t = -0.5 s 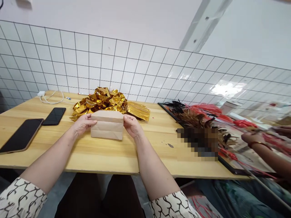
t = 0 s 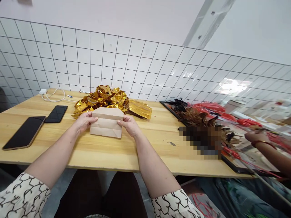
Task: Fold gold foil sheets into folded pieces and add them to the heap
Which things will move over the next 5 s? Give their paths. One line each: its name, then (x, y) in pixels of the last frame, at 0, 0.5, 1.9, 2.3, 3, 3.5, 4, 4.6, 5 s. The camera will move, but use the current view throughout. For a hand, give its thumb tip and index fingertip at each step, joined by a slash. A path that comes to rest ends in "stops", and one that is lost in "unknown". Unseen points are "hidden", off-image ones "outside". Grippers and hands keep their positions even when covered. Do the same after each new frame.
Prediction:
gold foil sheet with paper backing: (107, 122) (109, 122) (112, 117) (107, 124) (114, 130) (109, 129) stops
left hand: (100, 119)/(99, 115) (94, 111)/(96, 111) (104, 123)/(103, 118) (97, 124)/(96, 122) (111, 134)/(112, 125) (111, 143)/(110, 128) (112, 143)/(111, 126) (111, 144)/(109, 125) (111, 145)/(109, 128)
right hand: (116, 121)/(115, 117) (120, 120)/(115, 117) (112, 120)/(116, 123) (114, 119)/(120, 122) (116, 129)/(118, 130) (110, 124)/(112, 120) (101, 136)/(105, 124) (109, 138)/(112, 127) (109, 138)/(113, 128)

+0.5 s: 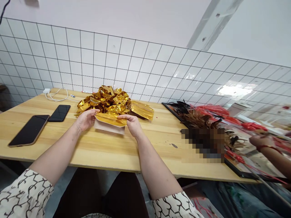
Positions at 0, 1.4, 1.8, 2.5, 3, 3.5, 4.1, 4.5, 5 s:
gold foil sheet with paper backing: (110, 122) (114, 117) (109, 124) (115, 130) (111, 129) stops
left hand: (97, 111)/(98, 111) (106, 123)/(105, 118) (99, 124)/(98, 122) (113, 134)/(114, 126) (112, 144)/(111, 128) (113, 143)/(113, 127) (112, 144)/(110, 126) (112, 145)/(111, 129) (108, 143)/(108, 128)
right hand: (121, 120)/(117, 117) (114, 120)/(118, 124) (116, 120)/(121, 123) (117, 130)/(120, 131) (112, 125)/(114, 120) (103, 136)/(107, 125) (111, 138)/(114, 128) (111, 138)/(114, 128) (100, 138)/(102, 127)

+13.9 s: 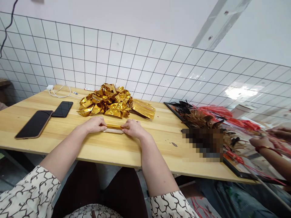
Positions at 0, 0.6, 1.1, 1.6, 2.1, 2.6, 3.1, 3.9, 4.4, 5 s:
gold foil sheet with paper backing: (113, 128) (106, 132) (106, 130) (114, 125) (113, 126) (110, 125) (110, 124) (110, 124) (110, 124) (105, 123)
left hand: (106, 128)/(106, 130) (109, 130)/(109, 128) (105, 129)/(109, 127) (109, 126)/(112, 129) (109, 135)/(115, 132) (105, 131)/(106, 131) (101, 126)/(98, 130) (97, 127)/(99, 127) (95, 127)/(101, 127) (96, 126)/(102, 128)
right hand: (122, 129)/(120, 128) (113, 135)/(113, 138) (115, 129)/(110, 128) (117, 129)/(117, 131) (113, 130)/(111, 128) (116, 130)/(115, 133) (121, 128)/(121, 132) (123, 128)/(121, 132) (122, 128)/(121, 131) (102, 131)/(102, 129)

